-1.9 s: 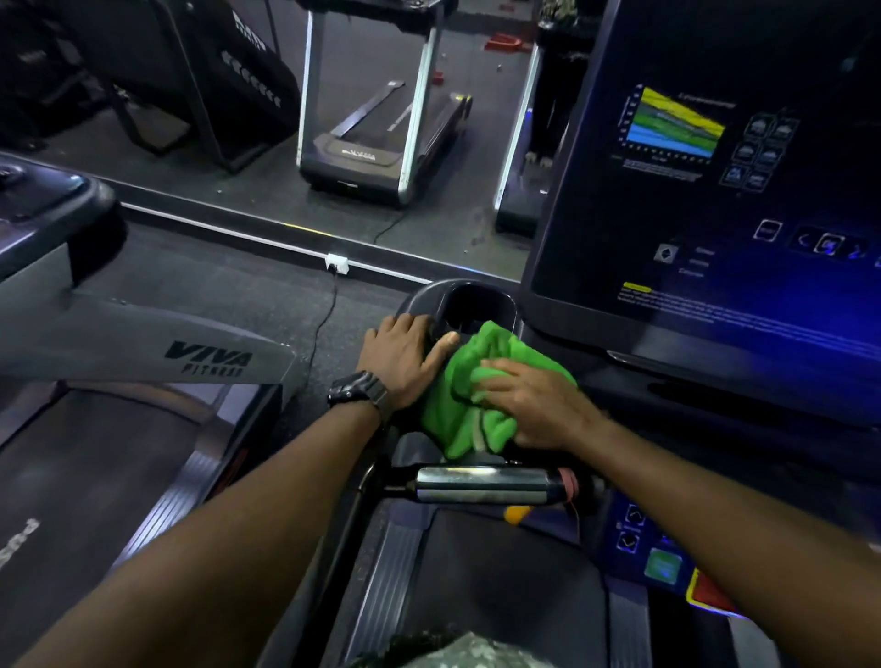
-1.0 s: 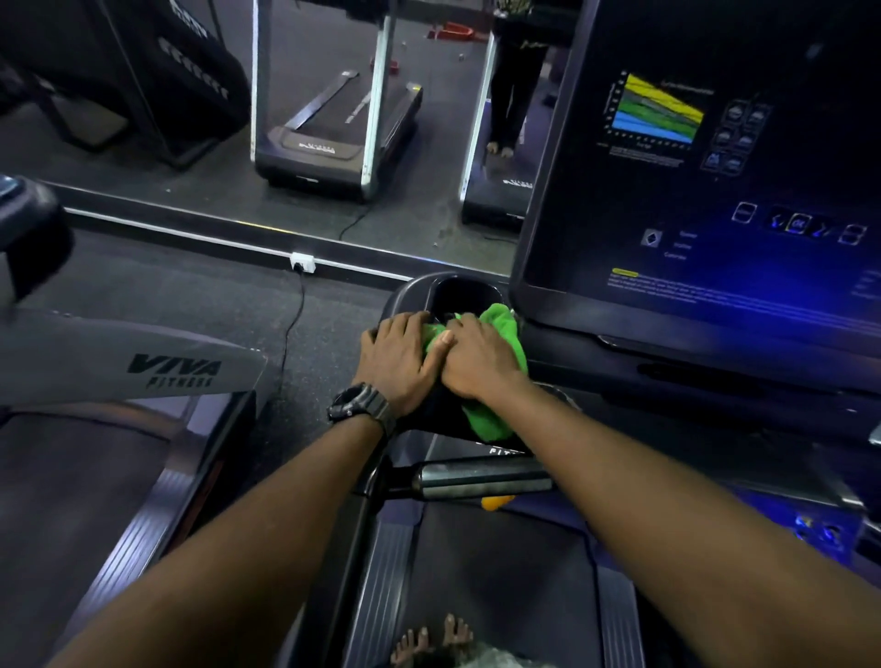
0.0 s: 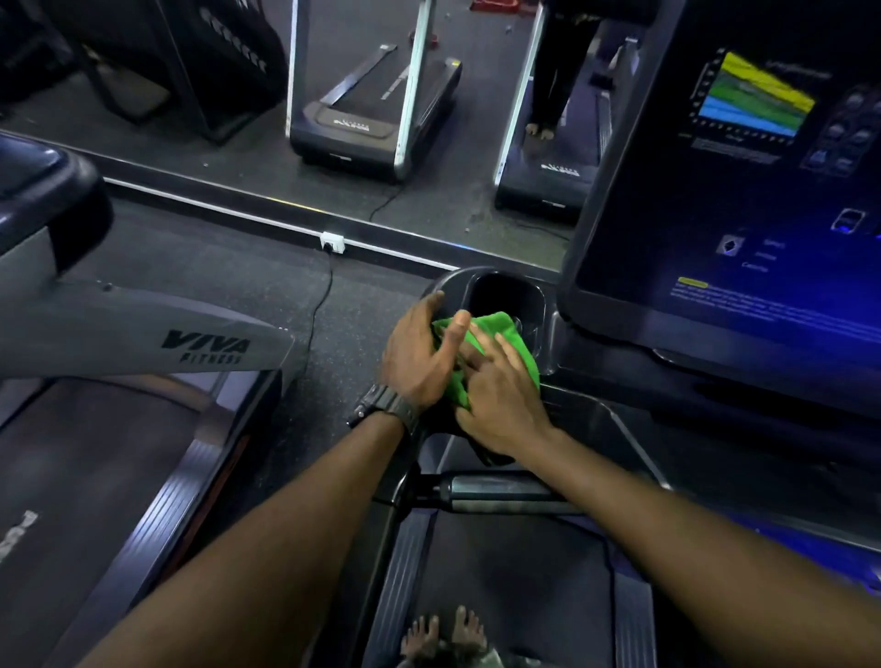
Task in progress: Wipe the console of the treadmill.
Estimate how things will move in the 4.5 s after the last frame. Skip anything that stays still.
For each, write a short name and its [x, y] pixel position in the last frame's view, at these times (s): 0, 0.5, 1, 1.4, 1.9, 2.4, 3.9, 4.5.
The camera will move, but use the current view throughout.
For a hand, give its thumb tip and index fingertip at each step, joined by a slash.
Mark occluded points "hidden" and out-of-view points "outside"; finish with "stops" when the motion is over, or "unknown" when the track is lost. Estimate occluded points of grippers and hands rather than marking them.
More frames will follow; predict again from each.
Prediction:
green cleaning cloth: [489, 351] [499, 291] [479, 330] [509, 354] [545, 400] [527, 419] [817, 476] [782, 465]
left hand: [458, 312]/[439, 295] [464, 320]/[436, 294] [434, 302]/[410, 283] [478, 332]/[463, 318] [491, 343]/[469, 327] [494, 356]/[473, 342] [766, 511]/[700, 489] [816, 466]/[738, 473]
right hand: [455, 404]/[444, 344] [520, 280]/[520, 257] [450, 361]/[431, 321] [481, 401]/[475, 357] [548, 430]/[532, 426] [525, 430]/[529, 430] [837, 513]/[844, 482] [799, 510]/[800, 477]

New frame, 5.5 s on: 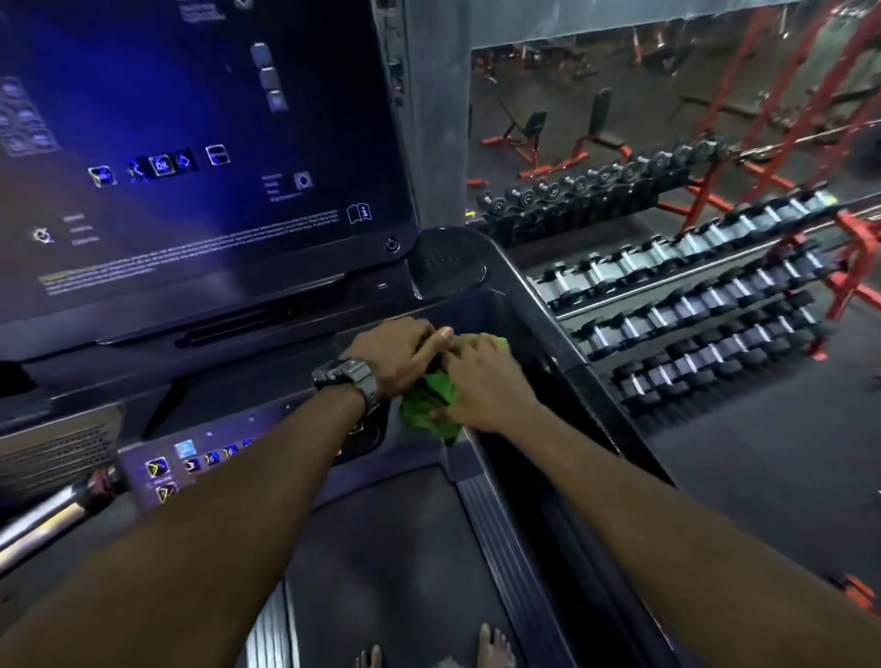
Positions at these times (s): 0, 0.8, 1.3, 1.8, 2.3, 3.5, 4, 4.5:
green cleaning cloth: [440, 395] [457, 387] [492, 366] [450, 386] [492, 326] [433, 301] [439, 253] [479, 277]
left hand: [454, 332]/[433, 349] [460, 346]/[440, 322] [464, 350]/[442, 320] [455, 346]/[435, 315] [452, 310]/[433, 317] [449, 285]/[427, 265] [447, 286]/[422, 269] [451, 293]/[437, 283]
right hand: [437, 410]/[444, 348] [433, 397]/[428, 363] [472, 408]/[474, 356] [446, 405]/[445, 364] [494, 326]/[493, 305] [438, 300]/[441, 294] [438, 251]/[436, 240] [468, 265]/[467, 259]

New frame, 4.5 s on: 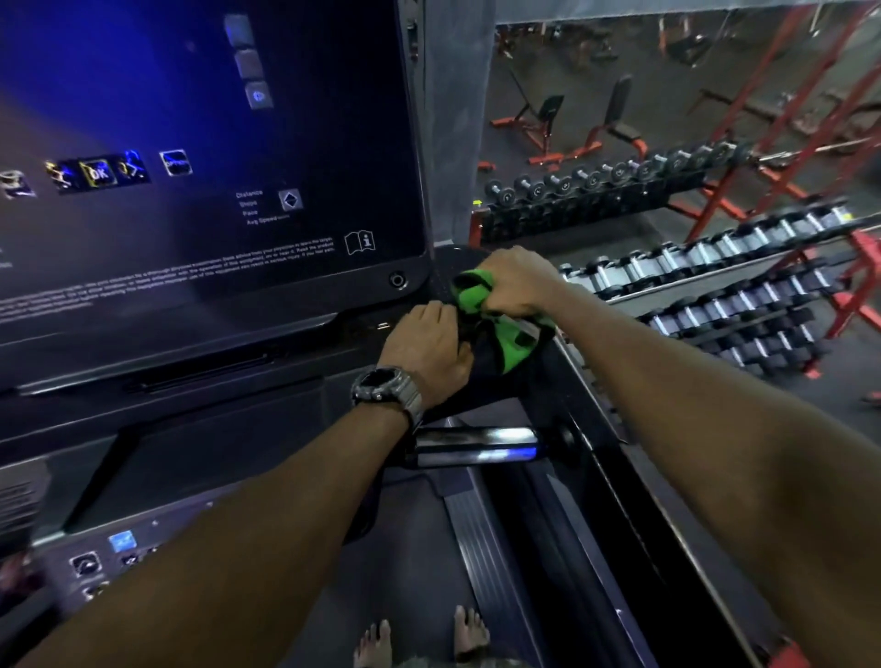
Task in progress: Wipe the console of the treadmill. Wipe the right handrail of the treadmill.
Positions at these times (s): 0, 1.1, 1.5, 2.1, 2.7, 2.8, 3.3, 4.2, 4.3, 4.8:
green cleaning cloth: [498, 317] [565, 408] [599, 469] [706, 643] [663, 584] outside outside outside outside outside
left hand: [465, 340]/[448, 323] [531, 446]/[517, 432] [552, 450]/[561, 416] [608, 509]/[640, 487] [628, 530]/[623, 503] [642, 554]/[632, 522] outside/[683, 620] outside outside outside
right hand: [486, 303]/[485, 293] [566, 414]/[580, 404] [603, 465]/[625, 461] [679, 588]/[705, 578] [684, 582]/[707, 584] [742, 665]/outside outside outside outside outside

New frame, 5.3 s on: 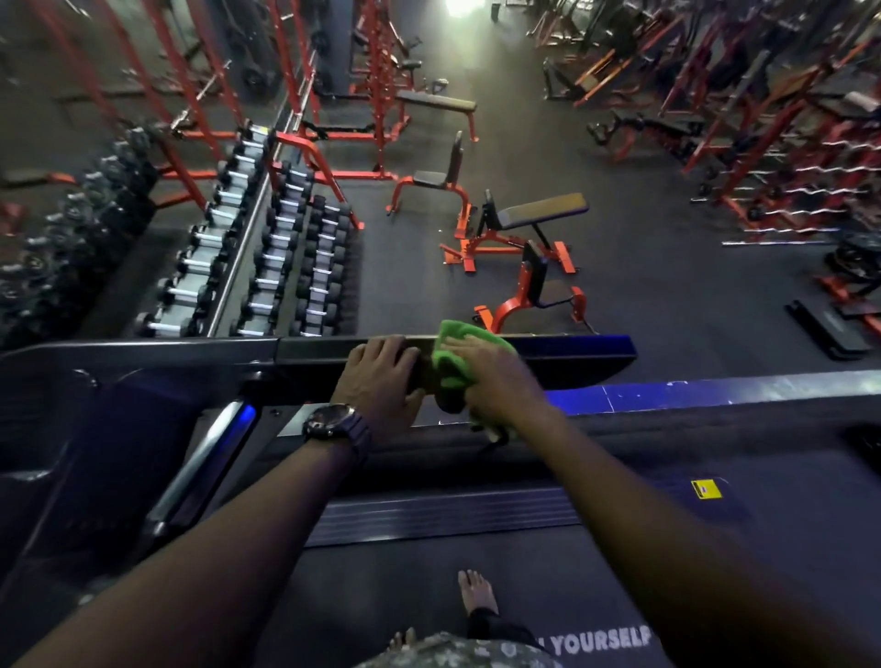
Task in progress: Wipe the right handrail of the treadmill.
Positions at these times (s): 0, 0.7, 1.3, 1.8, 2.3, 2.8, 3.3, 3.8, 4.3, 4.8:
green cleaning cloth: [464, 361] [400, 358] [353, 366] [361, 372] [393, 375] [454, 376] [481, 380] [496, 380] [496, 392] [546, 394]
left hand: [416, 397]/[407, 359] [310, 402]/[293, 371] [271, 413]/[264, 346] [272, 423]/[267, 352] [271, 415]/[271, 359] [337, 418]/[348, 363] [377, 395]/[386, 358] [383, 394]/[385, 354] [418, 383]/[430, 361] [450, 394]/[466, 360]
right hand: [471, 381]/[450, 350] [375, 386]/[366, 331] [298, 398]/[281, 368] [333, 422]/[331, 402] [413, 427]/[412, 411] [440, 424]/[450, 418] [441, 404]/[432, 393] [483, 390]/[520, 371] [499, 400]/[511, 388] [527, 396]/[550, 384]

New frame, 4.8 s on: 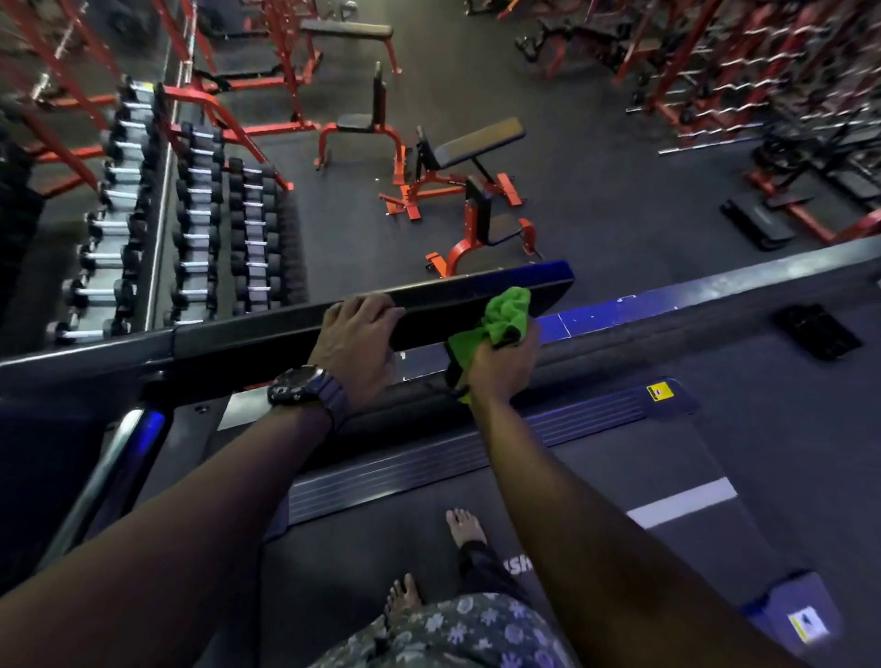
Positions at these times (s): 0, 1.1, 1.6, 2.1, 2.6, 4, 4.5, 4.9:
green cleaning cloth: [493, 335] [441, 329] [351, 336] [259, 354] [322, 377] [315, 375] [394, 359] [431, 348]
left hand: [387, 353]/[401, 314] [395, 354]/[410, 309] [320, 361]/[330, 325] [218, 382]/[234, 337] [201, 390]/[215, 343] [283, 380]/[282, 327] [391, 367]/[385, 311] [406, 360]/[404, 302]
right hand: [472, 341]/[496, 324] [441, 337]/[449, 306] [349, 358]/[368, 333] [248, 383]/[264, 364] [293, 384]/[317, 365] [357, 357]/[325, 358] [420, 355]/[396, 347] unknown

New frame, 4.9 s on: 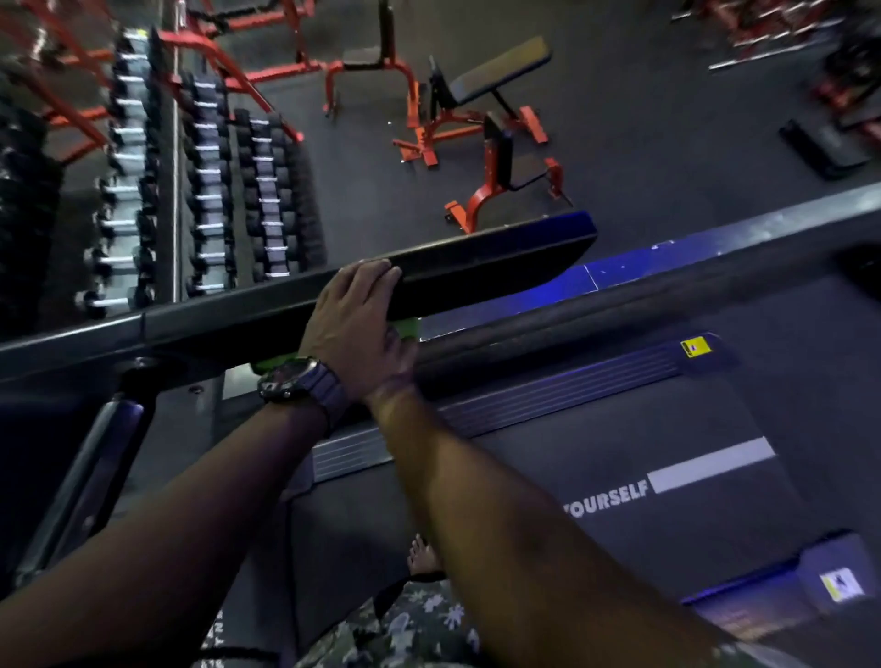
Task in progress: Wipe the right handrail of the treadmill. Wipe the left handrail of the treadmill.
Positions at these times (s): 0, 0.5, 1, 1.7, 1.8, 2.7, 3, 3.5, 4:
green cleaning cloth: [426, 321] [482, 303] [580, 237] [586, 219] [606, 223] [562, 208] [432, 217] [387, 233] [410, 243]
left hand: [394, 338]/[390, 271] [463, 323]/[456, 260] [511, 281]/[464, 252] [570, 244]/[523, 239] [579, 244]/[532, 241] [498, 226]/[457, 246] [455, 228]/[415, 251] [435, 237]/[425, 243] [434, 252]/[393, 257]

